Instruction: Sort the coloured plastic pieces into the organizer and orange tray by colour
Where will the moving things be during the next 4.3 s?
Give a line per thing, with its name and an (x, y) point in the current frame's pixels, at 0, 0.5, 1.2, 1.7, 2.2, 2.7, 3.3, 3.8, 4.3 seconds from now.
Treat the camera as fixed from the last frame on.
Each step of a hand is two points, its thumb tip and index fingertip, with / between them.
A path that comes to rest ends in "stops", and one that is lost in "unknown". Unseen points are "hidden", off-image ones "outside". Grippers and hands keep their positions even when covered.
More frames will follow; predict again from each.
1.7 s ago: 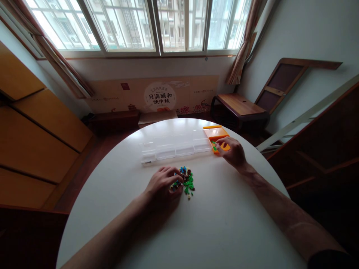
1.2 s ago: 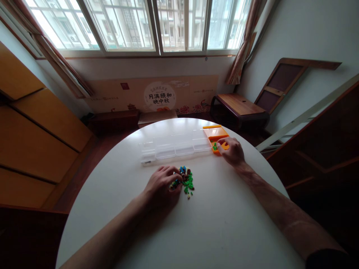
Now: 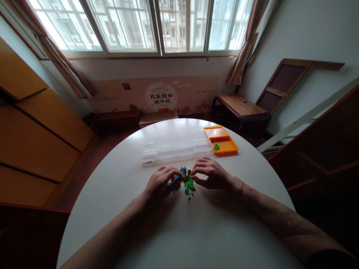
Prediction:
small green plastic piece: hidden (187, 177) (209, 155) (217, 148) hidden hidden hidden hidden hidden
small green plastic piece: hidden hidden hidden hidden (184, 175) (186, 175) (216, 145) (217, 147) hidden
left hand: (181, 177)/(181, 178) (185, 180)/(184, 181) (183, 185)/(184, 186) (184, 184)/(185, 184) (182, 175)/(182, 175) (184, 178)/(185, 178) (187, 194)/(189, 189) (186, 192)/(188, 188) (186, 190)/(187, 188)
right hand: (192, 178)/(192, 179) (190, 181)/(189, 179) (212, 155)/(213, 157) (221, 146)/(222, 147) (188, 179)/(189, 175) (188, 177)/(187, 178) (218, 147)/(219, 148) (219, 146)/(219, 145) (216, 146)/(217, 148)

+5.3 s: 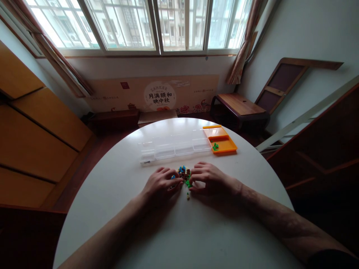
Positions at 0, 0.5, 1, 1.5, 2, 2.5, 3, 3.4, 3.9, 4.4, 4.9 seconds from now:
small green plastic piece: hidden (188, 184) (189, 180) (216, 144) hidden hidden hidden hidden hidden hidden hidden
small green plastic piece: hidden hidden hidden hidden hidden (185, 179) (213, 146) hidden hidden hidden hidden
left hand: (181, 183)/(183, 183) (178, 177)/(179, 177) (175, 175)/(179, 174) (174, 176)/(178, 173) (178, 177)/(180, 174) (184, 182)/(181, 180) (170, 181)/(170, 182) (162, 187)/(165, 184) (164, 179)/(162, 182) (174, 176)/(174, 176) (180, 180)/(182, 181)
right hand: (189, 190)/(192, 186) (191, 188)/(190, 188) (191, 183)/(191, 185) (217, 144)/(218, 143) (194, 172)/(192, 171) (188, 182)/(186, 181) (213, 147)/(214, 148) (213, 148)/(213, 149) (208, 153)/(206, 154) (187, 179)/(188, 177) (188, 179)/(188, 181)

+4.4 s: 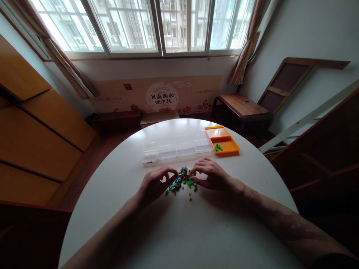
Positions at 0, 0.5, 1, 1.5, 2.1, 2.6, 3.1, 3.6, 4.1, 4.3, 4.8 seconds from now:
small green plastic piece: hidden (188, 179) (216, 145) (219, 147) hidden hidden hidden hidden hidden hidden hidden
left hand: (177, 176)/(177, 176) (183, 180)/(185, 181) (167, 183)/(168, 183) (164, 192)/(165, 192) (168, 190)/(169, 191) (170, 182)/(171, 183) (176, 179)/(175, 179) (185, 181)/(186, 179) (190, 187)/(184, 181) (190, 185)/(184, 181) (189, 181)/(188, 179)
right hand: (190, 179)/(191, 177) (191, 179)/(191, 181) (218, 147)/(220, 149) (220, 145)/(223, 148) (219, 146)/(221, 151) (210, 151)/(215, 159) (201, 168)/(204, 172) (194, 180)/(192, 181) (192, 184)/(191, 184) (193, 182)/(193, 183) (194, 179)/(194, 180)

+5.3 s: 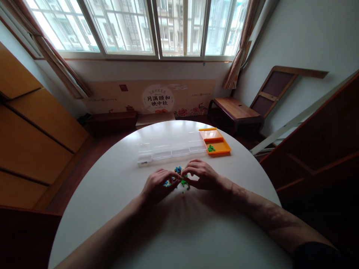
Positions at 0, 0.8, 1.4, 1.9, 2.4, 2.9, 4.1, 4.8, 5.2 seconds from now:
small green plastic piece: (182, 177) (212, 145) hidden hidden hidden hidden hidden hidden hidden
small green plastic piece: hidden hidden (185, 182) (185, 182) (185, 180) (184, 178) (213, 144) hidden hidden
left hand: (180, 181)/(179, 180) (162, 175)/(162, 176) (167, 185)/(167, 185) (166, 182)/(165, 184) stops
right hand: (184, 179)/(183, 178) (212, 144)/(212, 146) (190, 177)/(190, 177) (190, 183)/(184, 184) (188, 184)/(184, 183) (185, 180)/(185, 179) (215, 143)/(214, 143) (194, 174)/(192, 175) (189, 181)/(187, 184)

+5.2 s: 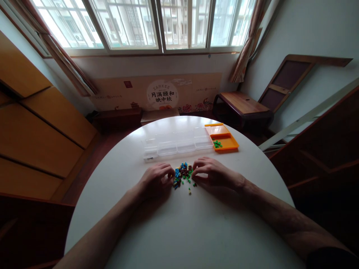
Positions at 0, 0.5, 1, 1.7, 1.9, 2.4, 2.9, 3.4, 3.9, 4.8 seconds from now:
small green plastic piece: (192, 176) (214, 142) hidden hidden hidden hidden hidden hidden hidden hidden
small green plastic piece: hidden hidden (193, 175) (193, 172) (193, 171) (215, 144) (214, 143) hidden hidden hidden
left hand: (172, 176)/(172, 179) (170, 176)/(171, 180) (171, 176)/(171, 179) (167, 183)/(166, 182) (173, 185)/(168, 183) (170, 176)/(168, 180) (172, 167)/(172, 169) (184, 175)/(183, 179) (184, 175)/(184, 179) (168, 183)/(167, 184)
right hand: (195, 178)/(193, 181) (216, 142)/(215, 144) (205, 161)/(205, 161) (196, 173)/(195, 174) (196, 171)/(195, 173) (216, 144)/(217, 145) (215, 144)/(213, 145) (187, 178)/(186, 175) (189, 176)/(188, 177) (201, 164)/(200, 165)

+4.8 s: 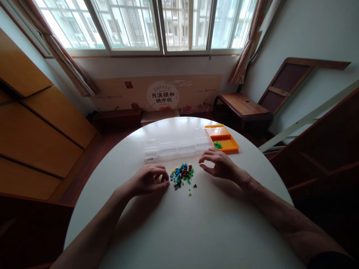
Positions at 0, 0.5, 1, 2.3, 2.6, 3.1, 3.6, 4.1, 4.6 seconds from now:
small green plastic piece: hidden hidden hidden hidden (187, 175) (188, 172) (216, 145) hidden hidden
left hand: (169, 183)/(168, 185) (167, 184)/(168, 185) (169, 185)/(169, 185) (177, 169)/(176, 171) (187, 175)/(186, 178) (185, 174)/(184, 176) (179, 187)/(179, 183) stops
right hand: (202, 164)/(201, 165) (194, 171)/(193, 172) (199, 161)/(198, 163) (194, 169)/(192, 169) (188, 178)/(188, 175) (192, 172)/(190, 174) (218, 145)/(219, 145) (197, 169)/(194, 168) (195, 172)/(193, 174)

